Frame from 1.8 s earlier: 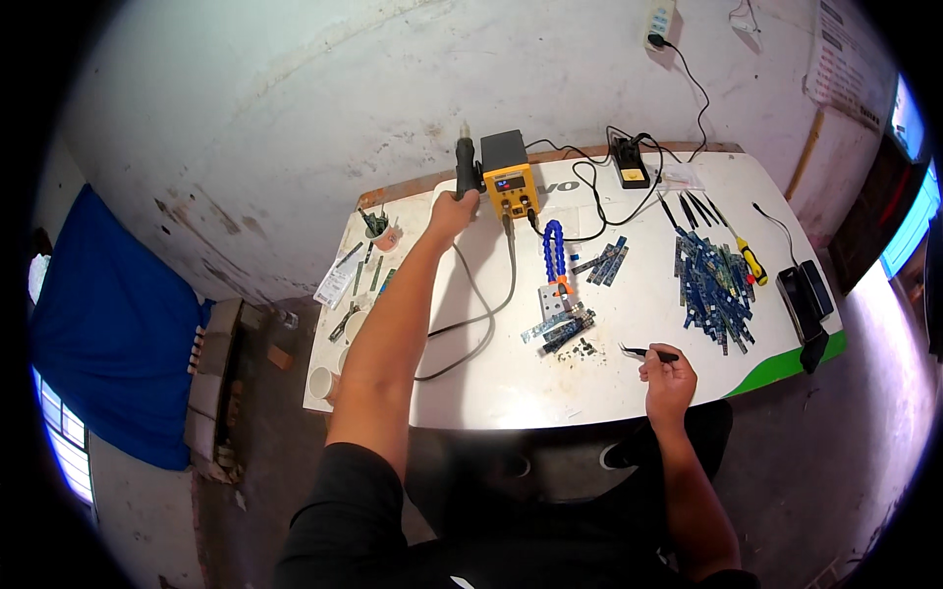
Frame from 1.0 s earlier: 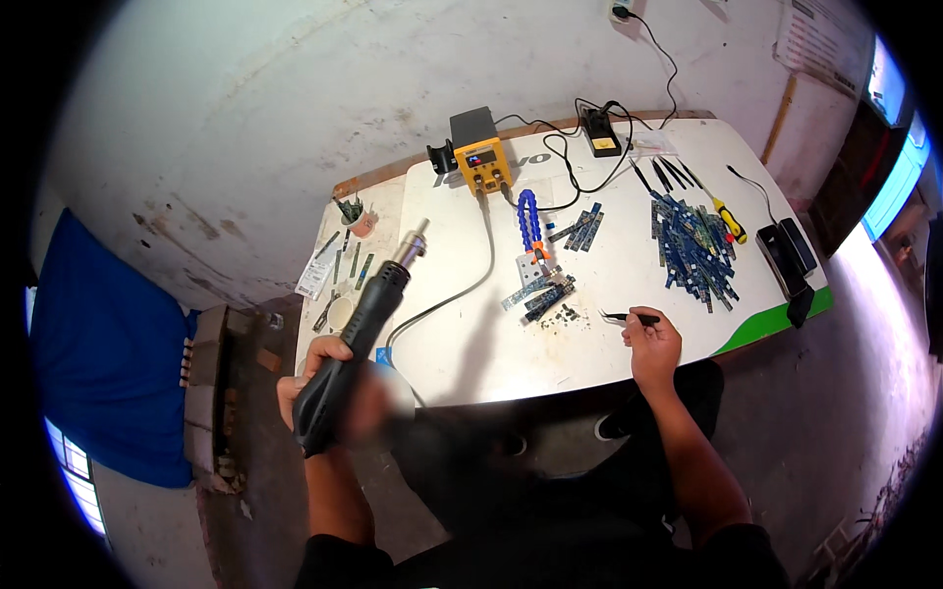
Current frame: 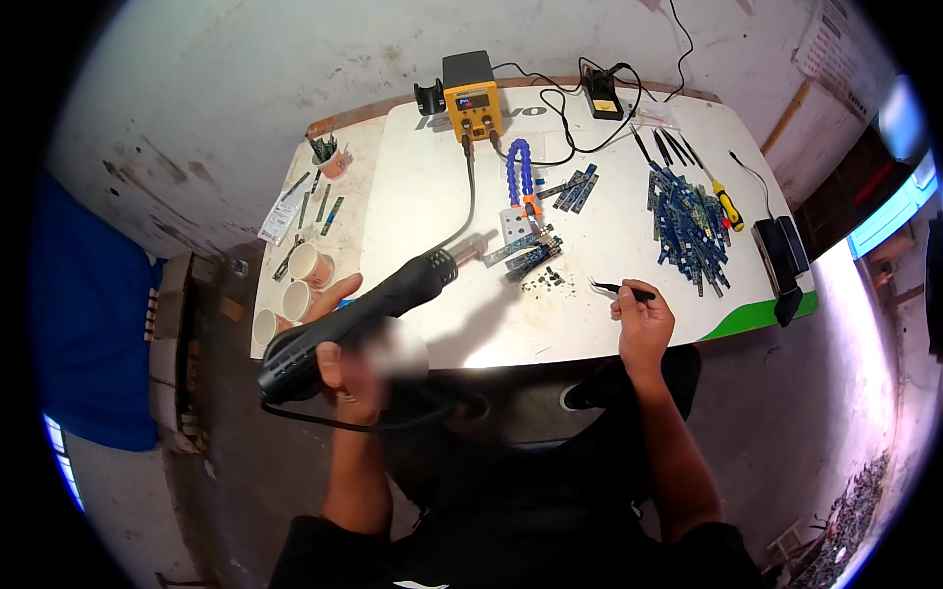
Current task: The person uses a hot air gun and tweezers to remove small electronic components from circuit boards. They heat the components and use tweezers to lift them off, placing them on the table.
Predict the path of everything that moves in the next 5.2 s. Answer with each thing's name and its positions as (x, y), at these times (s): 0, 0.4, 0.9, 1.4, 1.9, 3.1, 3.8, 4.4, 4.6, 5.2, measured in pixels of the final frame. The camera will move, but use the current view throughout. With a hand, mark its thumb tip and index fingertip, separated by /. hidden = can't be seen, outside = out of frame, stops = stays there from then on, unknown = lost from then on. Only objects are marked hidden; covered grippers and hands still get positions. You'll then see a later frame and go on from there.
black hot air gun: (368, 314) (366, 300) (395, 129) (428, 97) stops
black curved tweezers: (622, 290) (620, 290) (614, 291) (617, 293) (618, 285) (563, 251) (627, 224) (593, 260) (583, 258) (619, 243)
narrow blue circuit board: (511, 249) (511, 249) (511, 249) (511, 249) (511, 249) (512, 253) (591, 208) stops
narrow blue circuit board: hidden hidden hidden hidden hidden hidden (536, 258) (537, 258) (536, 259) (569, 234)
left hand: (318, 339)/(344, 276) (350, 322)/(348, 268) (413, 142)/(411, 107) (415, 114)/(433, 86) (412, 121)/(436, 88) (531, 204)/(523, 226) (504, 216)/(507, 233) (517, 288)/(506, 273) (513, 286)/(506, 277) (507, 281)/(502, 274)
right hand: (621, 291)/(622, 284) (621, 291)/(622, 284) (618, 292)/(619, 285) (617, 297)/(619, 289) (620, 284)/(615, 282) (549, 238)/(550, 244) (614, 206)/(621, 221) (575, 251)/(574, 249) (564, 251)/(563, 247) (603, 227)/(614, 233)

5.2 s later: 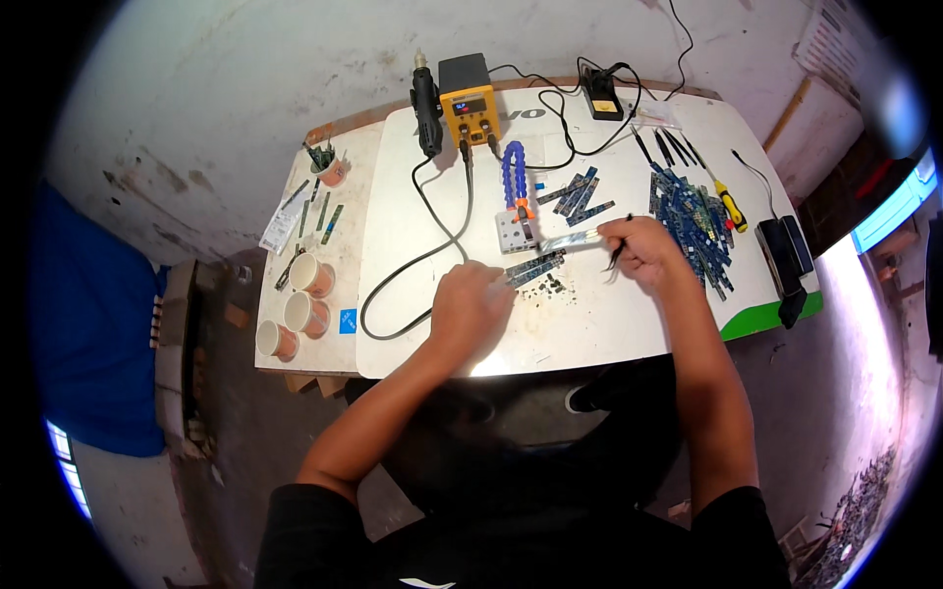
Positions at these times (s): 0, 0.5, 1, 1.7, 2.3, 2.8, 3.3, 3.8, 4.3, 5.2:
black hot air gun: (426, 107) (426, 107) (426, 107) (426, 107) (426, 107) (426, 107) (426, 107) (426, 107) (420, 94) (352, 336)
black curved tweezers: (619, 247) (625, 248) (598, 281) (581, 263) (580, 259) (576, 256) (574, 257) (654, 304) (646, 305) (646, 298)
narrow blue circuit board: (569, 240) (603, 206) stops
narrow blue circuit board: (535, 271) (536, 273) (546, 273) (525, 260) (523, 251) (522, 252) stops
left hand: (506, 290)/(501, 282) (505, 293)/(499, 289) (507, 297)/(507, 296) (525, 204)/(531, 220) (524, 208)/(529, 220) (523, 209)/(530, 223) (526, 206)/(531, 220) (423, 147)/(427, 163) (434, 119)/(431, 135) (256, 363)/(326, 324)
right hand: (603, 231)/(613, 238) (611, 233)/(610, 238) (577, 266)/(574, 269) (560, 249)/(559, 252) (558, 243)/(556, 249) (555, 238)/(552, 241) (552, 239)/(552, 245) (657, 260)/(655, 274) (661, 280)/(661, 292) (661, 277)/(659, 283)

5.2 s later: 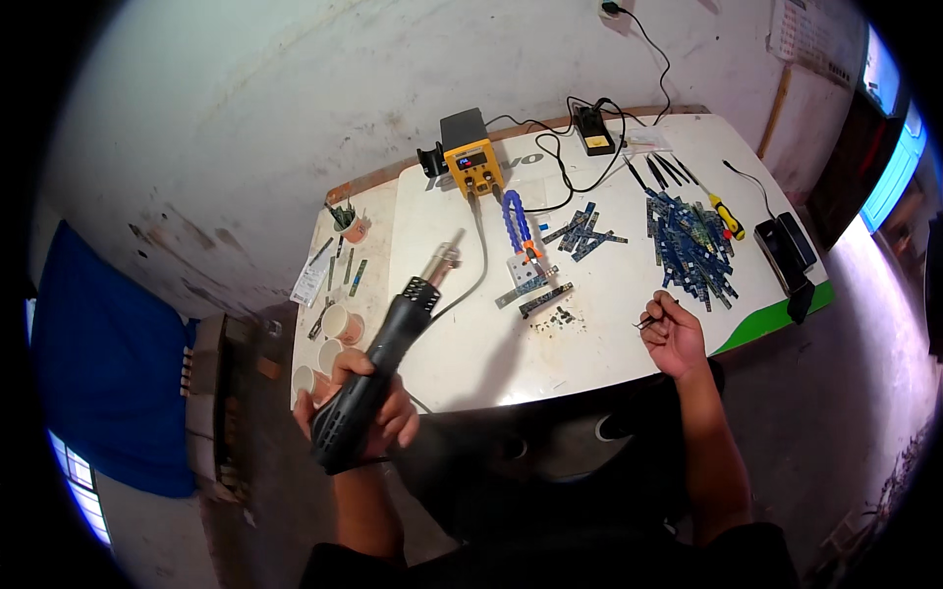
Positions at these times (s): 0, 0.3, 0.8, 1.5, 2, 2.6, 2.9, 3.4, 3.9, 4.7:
black hot air gun: (379, 361) (387, 383) (366, 285) (369, 234) (409, 217) (397, 229) (396, 229) (399, 227) (405, 223) (415, 223)
black curved tweezers: (653, 318) (653, 315) (651, 305) (653, 303) (658, 308) (617, 321) stops
left hand: (297, 391)/(358, 357) (362, 389)/(387, 337) (402, 266)/(401, 236) (412, 237)/(428, 222) (460, 235)/(455, 226) (438, 233)/(441, 226) (438, 235)/(445, 228) (450, 239)/(456, 231) (455, 236)/(460, 230) (465, 239)/(459, 227)
right hand: (665, 296)/(664, 302) (663, 294)/(660, 296) (663, 291)/(655, 285) (679, 289)/(659, 290) (663, 301)/(658, 299) (618, 323)/(618, 316) (620, 321)/(619, 315) stops

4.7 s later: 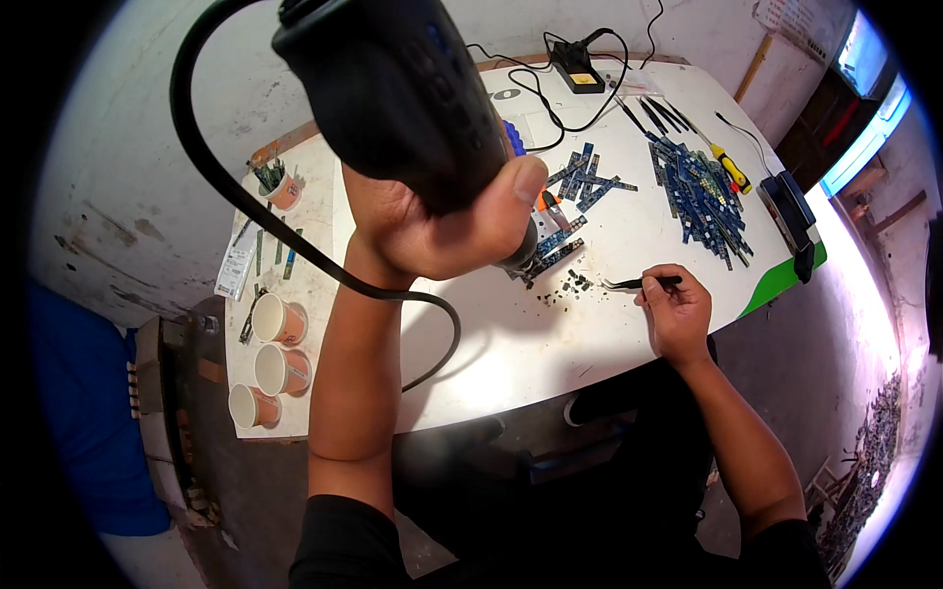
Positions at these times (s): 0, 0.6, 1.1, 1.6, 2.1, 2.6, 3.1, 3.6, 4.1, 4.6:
left hand: (505, 163)/(488, 143) (518, 173)/(503, 151) (498, 152)/(483, 144) (499, 154)/(481, 152) (494, 154)/(480, 134) (504, 165)/(491, 116) (495, 147)/(488, 149) (493, 146)/(481, 147) (497, 147)/(489, 148) (504, 160)/(493, 161)

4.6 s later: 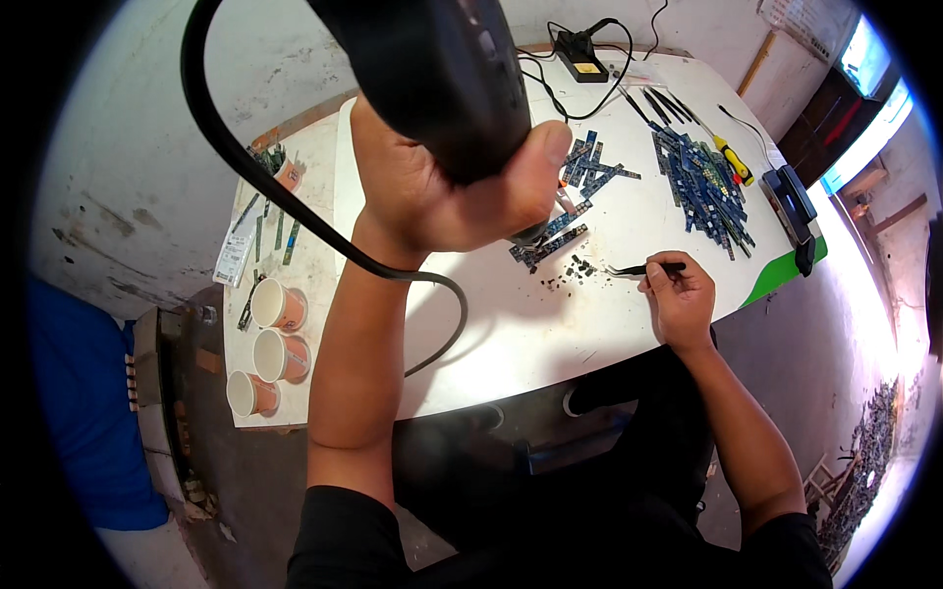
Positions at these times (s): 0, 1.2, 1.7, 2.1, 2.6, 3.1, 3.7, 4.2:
black hot air gun: (449, 85) (467, 86) (461, 83) (453, 80) (452, 79) (456, 81) (471, 86) (471, 86)
left hand: (518, 135)/(507, 135) (520, 134)/(516, 129) (520, 129)/(512, 128) (513, 126)/(500, 124) (515, 125)/(502, 119) (514, 130)/(504, 121) (531, 136)/(521, 126) (531, 136)/(522, 120)

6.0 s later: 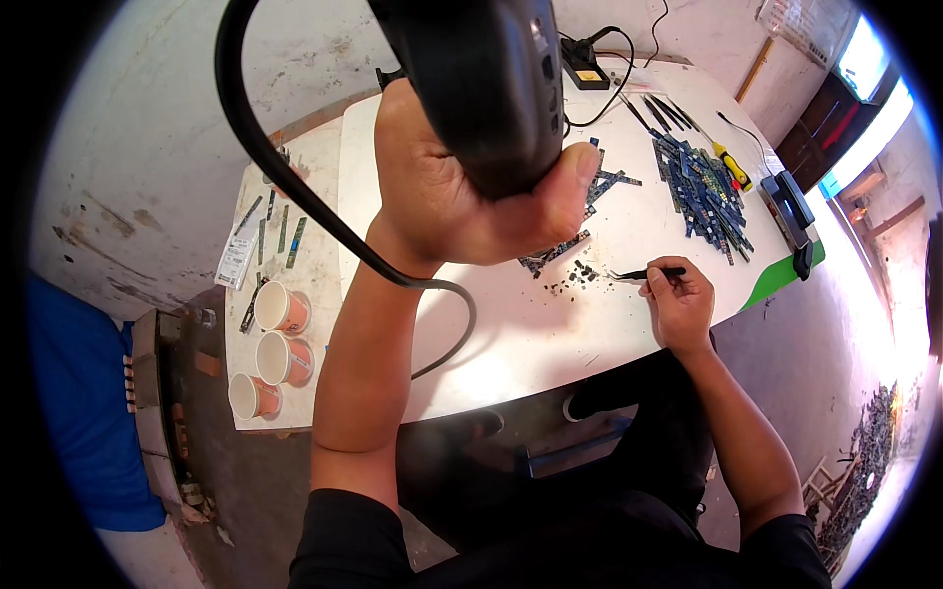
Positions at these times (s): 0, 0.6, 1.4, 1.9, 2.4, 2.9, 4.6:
black hot air gun: (491, 96) (468, 87) (507, 80) (506, 79) (503, 78) (496, 75) hidden
black curved tweezers: hidden (649, 272) (581, 275) (579, 277) (577, 279) (575, 282) (587, 273)
left hand: (538, 151)/(531, 133) (521, 138)/(516, 126) (576, 158)/(530, 160) (569, 158)/(529, 146) (542, 152)/(528, 96) (569, 153)/(520, 162) unknown

